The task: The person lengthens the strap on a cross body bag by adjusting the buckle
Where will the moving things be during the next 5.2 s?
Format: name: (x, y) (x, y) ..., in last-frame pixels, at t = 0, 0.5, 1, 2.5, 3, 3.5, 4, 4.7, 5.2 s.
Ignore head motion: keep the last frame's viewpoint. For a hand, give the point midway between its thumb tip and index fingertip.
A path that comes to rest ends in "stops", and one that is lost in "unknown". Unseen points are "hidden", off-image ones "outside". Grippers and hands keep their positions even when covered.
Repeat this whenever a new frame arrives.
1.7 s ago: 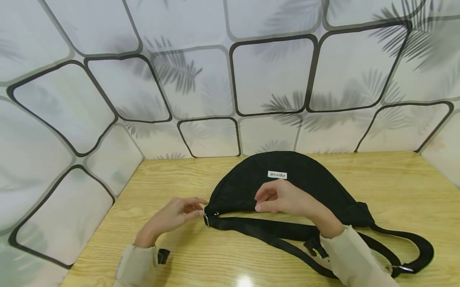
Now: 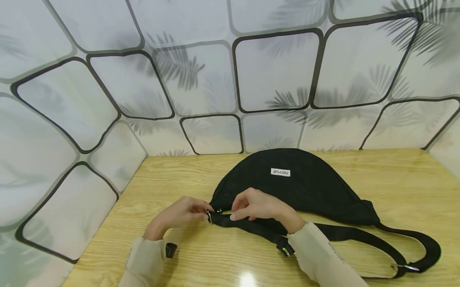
left hand: (211, 214) (213, 208) (221, 202) (229, 200) (229, 198) (230, 200) (228, 204) (229, 203) (233, 204)
right hand: (232, 215) (233, 213) (234, 206) (230, 197) (240, 201) (237, 203) (241, 204) (243, 203) (237, 198)

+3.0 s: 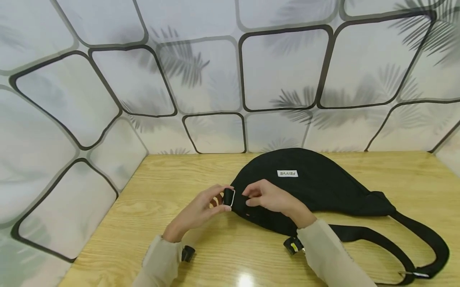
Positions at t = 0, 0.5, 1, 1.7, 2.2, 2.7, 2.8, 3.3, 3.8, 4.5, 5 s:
left hand: (232, 198) (233, 201) (231, 204) (232, 203) (236, 205) (233, 204) (233, 204) (234, 207) (232, 203) stops
right hand: (243, 201) (240, 204) (244, 204) (247, 203) (240, 198) (253, 205) (249, 203) (238, 196) (228, 205) (235, 201) (251, 198)

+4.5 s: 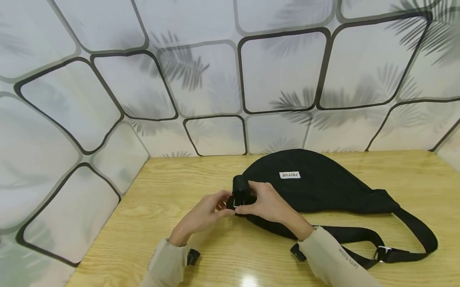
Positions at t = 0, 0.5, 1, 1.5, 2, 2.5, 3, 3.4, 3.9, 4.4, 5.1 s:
left hand: (235, 204) (232, 204) (231, 204) (227, 202) (226, 203) (236, 194) (262, 194) (273, 200) (281, 205) (280, 206) (281, 201)
right hand: (236, 202) (252, 199) (267, 197) (281, 197) (284, 199) (279, 201) (280, 200) (280, 200) (281, 201) (285, 201) (297, 199)

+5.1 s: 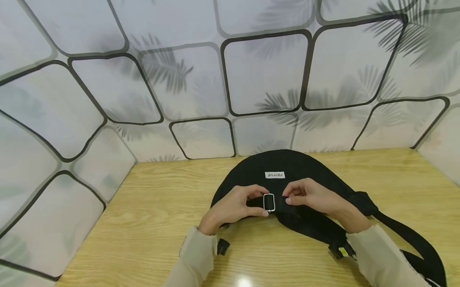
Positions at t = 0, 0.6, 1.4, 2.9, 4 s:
left hand: (269, 203) (270, 200) (270, 197) (265, 191) (271, 196)

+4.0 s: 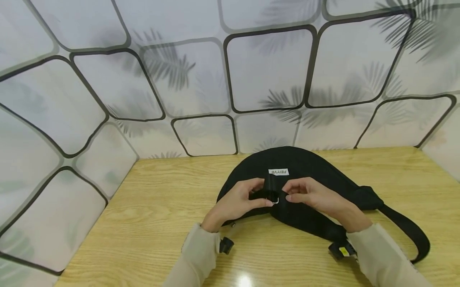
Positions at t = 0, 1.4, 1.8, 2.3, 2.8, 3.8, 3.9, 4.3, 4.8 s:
left hand: (273, 194) (270, 198) (269, 196) (270, 199) (268, 199) (263, 198) (261, 200) (263, 199) (287, 192)
right hand: (283, 198) (266, 193) (270, 195) (277, 196) (288, 195) (317, 195) (317, 197) (311, 194) (305, 193)

